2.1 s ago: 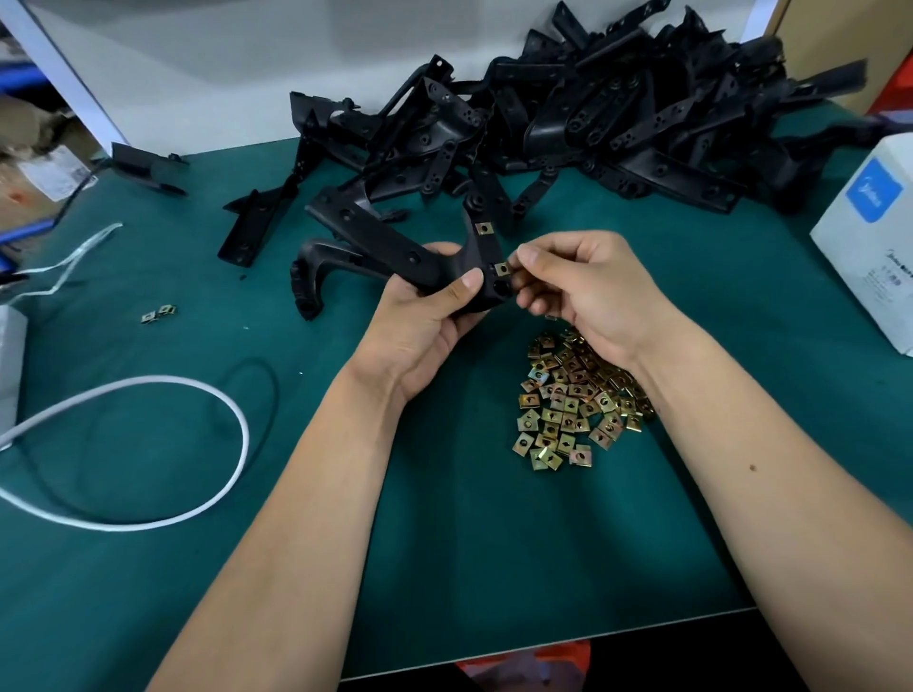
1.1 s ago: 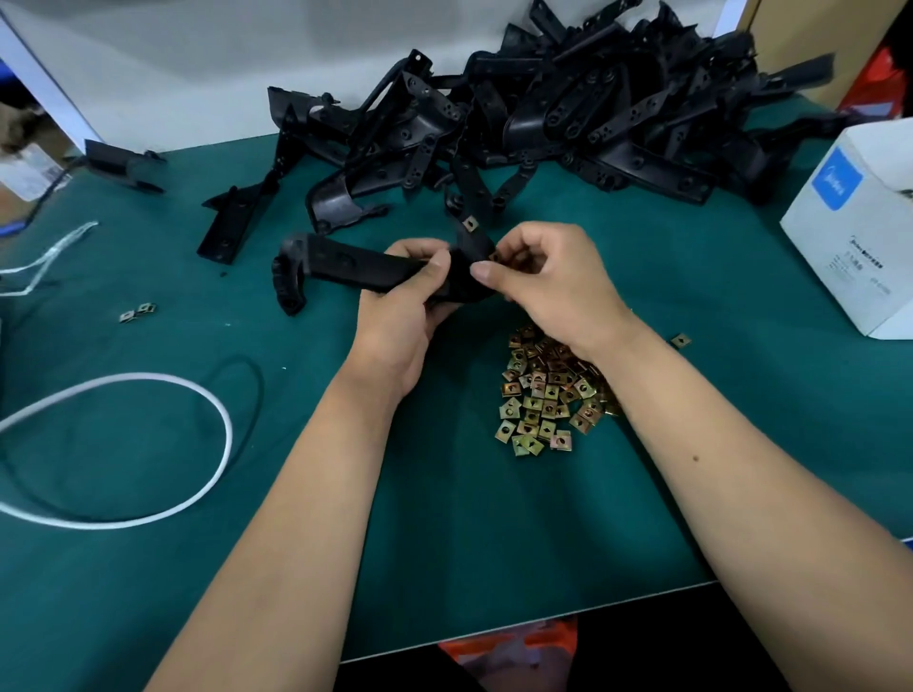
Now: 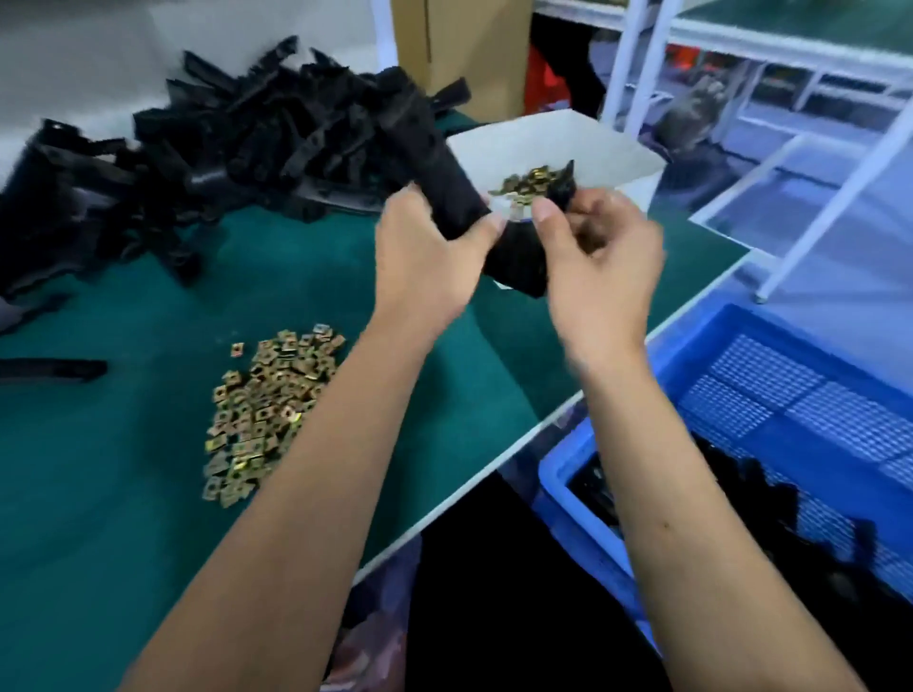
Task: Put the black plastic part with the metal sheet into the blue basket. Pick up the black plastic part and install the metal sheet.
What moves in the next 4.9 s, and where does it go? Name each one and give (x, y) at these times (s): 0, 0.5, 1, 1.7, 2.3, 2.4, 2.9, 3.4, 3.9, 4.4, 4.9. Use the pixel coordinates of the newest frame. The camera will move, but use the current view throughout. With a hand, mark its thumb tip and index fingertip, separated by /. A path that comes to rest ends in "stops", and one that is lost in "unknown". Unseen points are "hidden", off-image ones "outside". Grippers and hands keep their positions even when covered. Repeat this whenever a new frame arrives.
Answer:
black angled plastic part: (464, 207) (744, 502) hidden hidden hidden hidden hidden hidden hidden hidden hidden
black angled plastic part: (28, 371) (28, 371) (28, 371) (28, 371) outside outside outside (36, 337) (17, 340) (25, 336) (43, 333)
small brass metal clip: hidden hidden hidden hidden hidden hidden hidden (139, 319) (123, 324) (113, 324) (118, 332)
left hand: (497, 227)/(484, 216) (720, 495)/(696, 473) (746, 403)/(756, 393) (106, 306)/(110, 301) outside outside (18, 334)/(4, 331) (85, 316)/(99, 314) (71, 310)/(86, 322) (75, 309)/(96, 314) (89, 309)/(112, 317)
right hand: (539, 206)/(545, 210) (767, 532)/(765, 536) (797, 448)/(802, 438) (205, 374)/(210, 345) (65, 386)/(51, 336) (98, 362)/(104, 326) (250, 359)/(253, 351) (153, 317)/(150, 309) (140, 327)/(132, 319) (129, 324)/(123, 318) (129, 329)/(152, 298)

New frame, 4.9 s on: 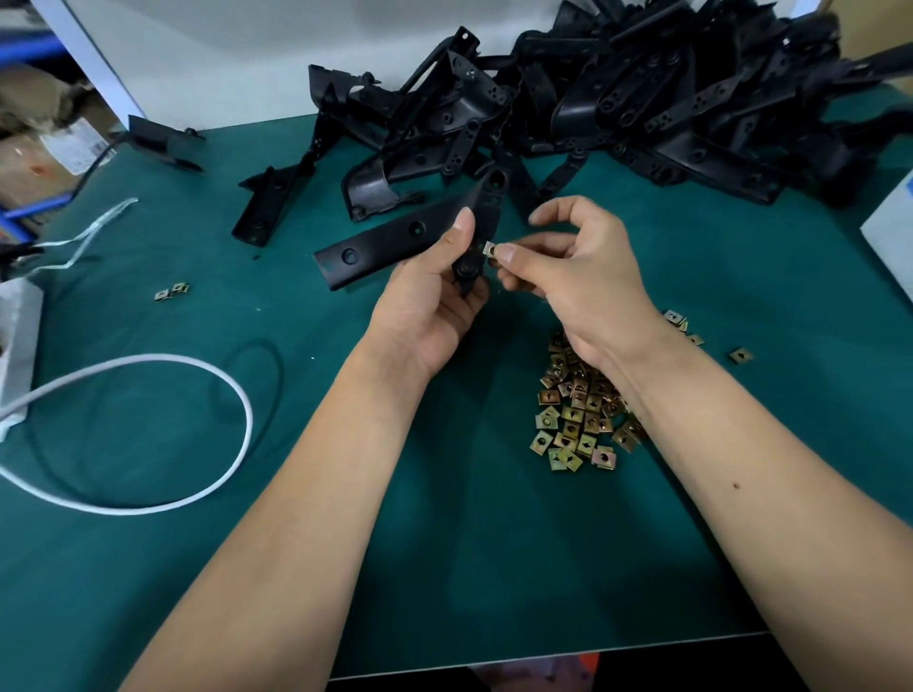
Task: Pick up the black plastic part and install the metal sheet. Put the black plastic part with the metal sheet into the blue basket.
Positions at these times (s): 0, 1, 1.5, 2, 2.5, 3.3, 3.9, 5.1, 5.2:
black angled plastic part: (424, 228) (413, 237) (417, 242) (420, 241) (422, 242) (428, 242) (440, 226) outside outside
small brass metal clip: (489, 250) (473, 251) (472, 277) (475, 278) (476, 278) (473, 280) (498, 272) hidden hidden
small brass metal clip: hidden hidden (524, 251) (513, 234) (507, 234) (500, 239) (514, 227) hidden hidden
left hand: (478, 220)/(481, 232) (474, 229)/(474, 236) (471, 232)/(480, 238) (478, 232)/(481, 238) (477, 231)/(484, 239) (481, 230)/(486, 236) (495, 224)/(487, 237) outside/(864, 273) outside
right hand: (501, 250)/(529, 226) (547, 361)/(540, 344) (530, 254)/(508, 247) (519, 244)/(523, 230) (514, 243)/(522, 227) (506, 249)/(517, 234) (518, 235)/(529, 201) (906, 231)/outside outside

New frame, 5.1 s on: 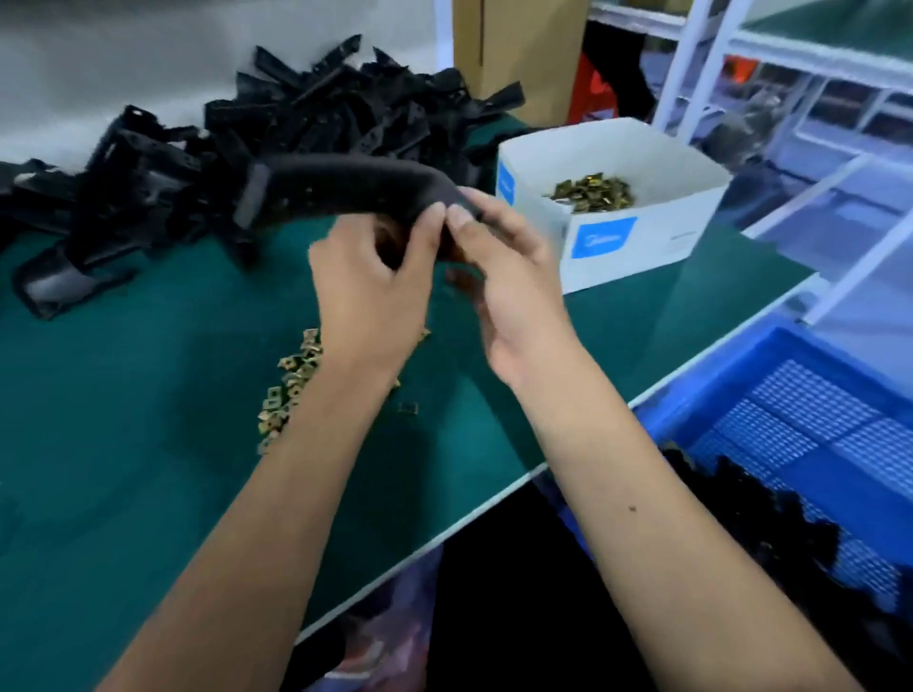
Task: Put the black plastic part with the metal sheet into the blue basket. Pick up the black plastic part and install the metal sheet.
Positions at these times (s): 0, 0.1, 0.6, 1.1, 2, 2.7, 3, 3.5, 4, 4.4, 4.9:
black angled plastic part: (378, 185) (545, 175) (787, 553) hidden hidden hidden hidden hidden hidden hidden hidden
black angled plastic part: (78, 260) (78, 260) (78, 260) (78, 260) (78, 260) (86, 269) (186, 306) (117, 308) (116, 310) (117, 308) (107, 314)
small brass metal clip: hidden hidden hidden hidden hidden hidden hidden hidden hidden (218, 294) (226, 315)
left hand: (431, 197)/(416, 260) (585, 202)/(562, 258) (773, 502)/(754, 494) (833, 294)/(799, 322) (23, 309)/(50, 323) (107, 252)/(172, 250) (224, 285)/(242, 277) (191, 290)/(193, 289) (174, 282)/(187, 287) (175, 280)/(189, 290) (166, 282)/(177, 289)
right hand: (445, 225)/(447, 207) (591, 220)/(593, 208) (804, 571)/(803, 589) (846, 370)/(849, 354) (72, 301)/(28, 261) (143, 250)/(123, 203) (262, 281)/(270, 265) (288, 351)/(295, 342) (265, 391)/(269, 377) (226, 295)/(225, 295) (234, 315)/(228, 319)

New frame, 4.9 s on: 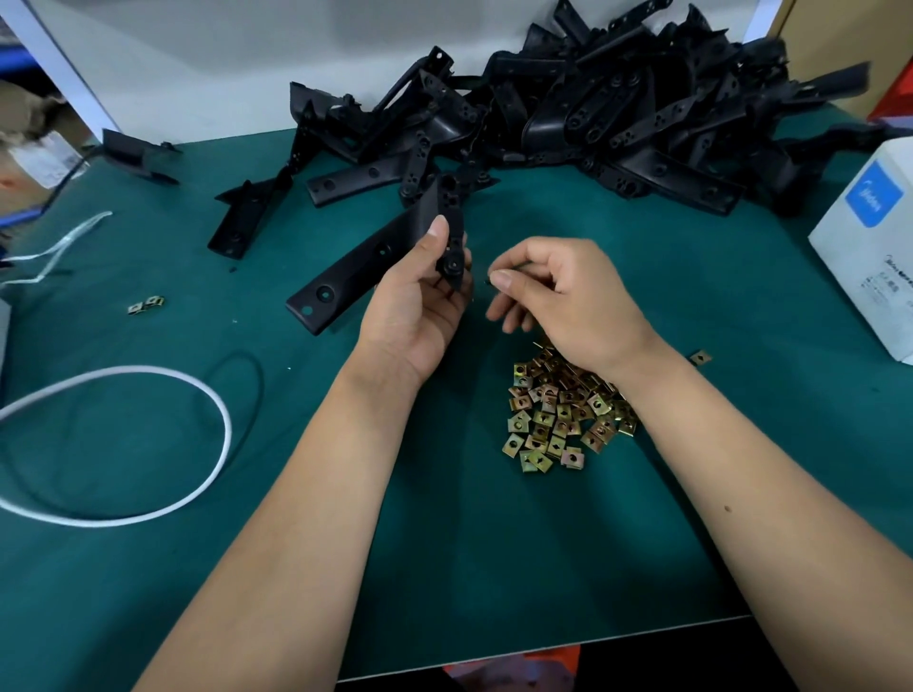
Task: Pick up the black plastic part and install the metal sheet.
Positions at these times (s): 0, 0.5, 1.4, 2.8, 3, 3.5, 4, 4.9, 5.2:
black angled plastic part: (388, 247) (391, 248) (416, 241) stops
small brass metal clip: (492, 277) (502, 287) (496, 253) stops
left hand: (451, 230)/(461, 240) (452, 228)/(461, 242) (477, 233)/(486, 244) stops
right hand: (501, 279)/(492, 281) (505, 288)/(504, 269) (504, 263)/(502, 248) stops

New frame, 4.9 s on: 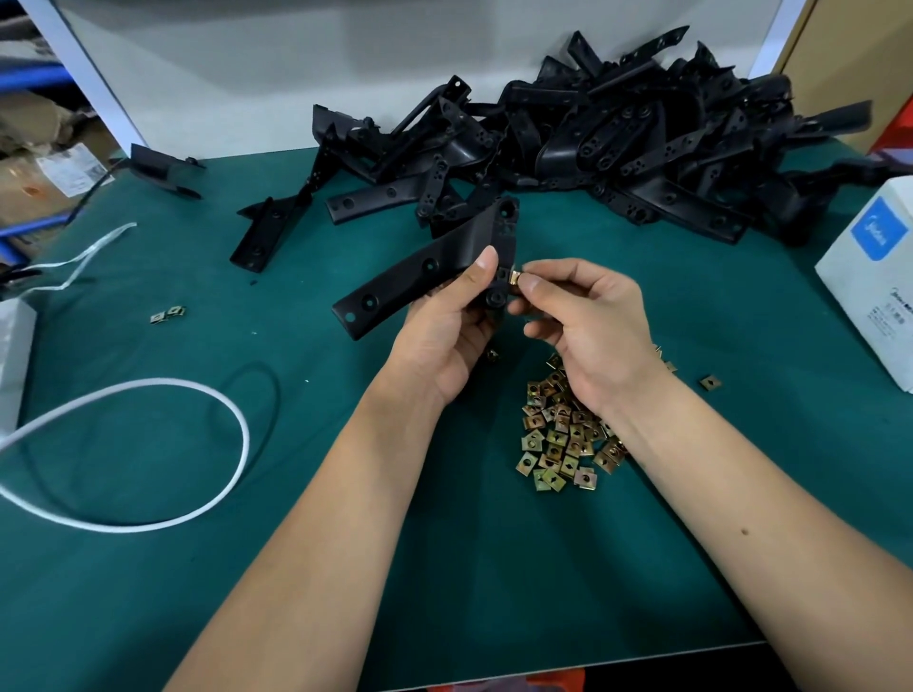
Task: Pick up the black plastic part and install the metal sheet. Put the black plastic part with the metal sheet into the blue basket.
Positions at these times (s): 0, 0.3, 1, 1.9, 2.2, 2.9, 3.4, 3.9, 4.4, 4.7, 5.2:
black angled plastic part: (437, 263) (439, 262) (430, 264) (423, 264) (444, 268) (452, 272) (454, 272) (460, 275) (618, 232) outside outside
small brass metal clip: (515, 278) (516, 278) (509, 279) (488, 281) (510, 294) (518, 301) (519, 304) (522, 315) hidden hidden hidden
small brass metal clip: (492, 352) (492, 352) (492, 352) (537, 260) (547, 260) (545, 259) (543, 263) (541, 270) hidden hidden hidden
left hand: (494, 258)/(505, 267) (498, 260)/(507, 268) (504, 265)/(509, 274) (477, 251)/(507, 285) (504, 267)/(527, 283) (512, 274)/(536, 285) (518, 277)/(540, 286) (522, 292)/(540, 310) (688, 267)/(662, 272) outside outside
right hand: (521, 285)/(522, 276) (521, 285)/(525, 274) (515, 281)/(533, 254) (546, 266)/(538, 263) (553, 264)/(541, 242) (546, 270)/(545, 256) (543, 274)/(542, 256) (541, 284)/(542, 294) (684, 235)/(701, 212) outside outside

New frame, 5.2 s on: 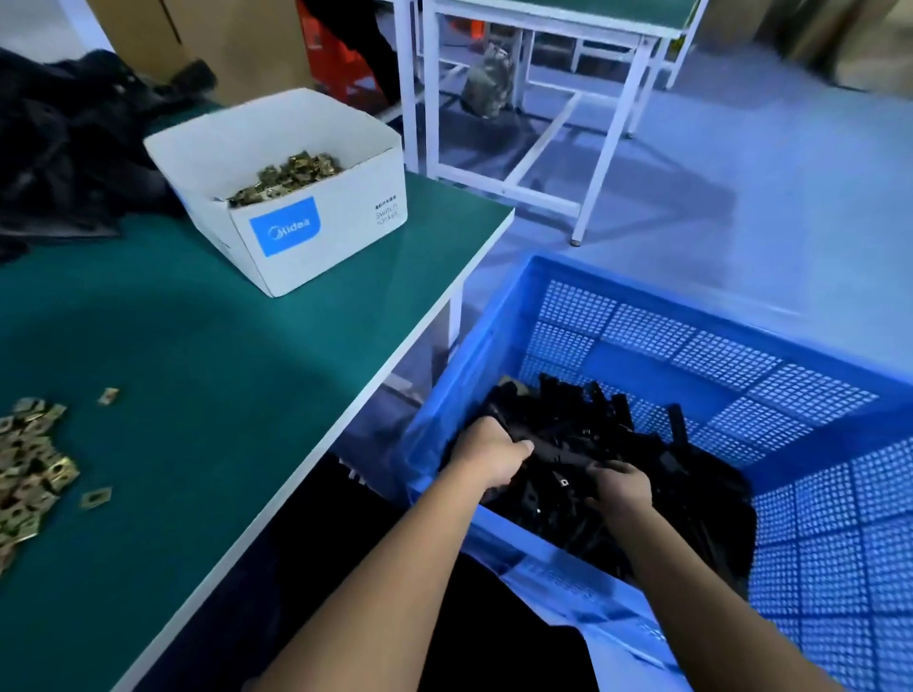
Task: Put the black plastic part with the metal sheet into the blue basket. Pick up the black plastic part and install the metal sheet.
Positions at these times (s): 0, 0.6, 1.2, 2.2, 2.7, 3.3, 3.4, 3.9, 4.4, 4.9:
left hand: (530, 445)/(512, 459) (41, 272)/(76, 307) outside outside outside outside outside outside outside outside
right hand: (587, 474)/(595, 473) (267, 223)/(251, 202) outside outside outside outside outside outside outside outside

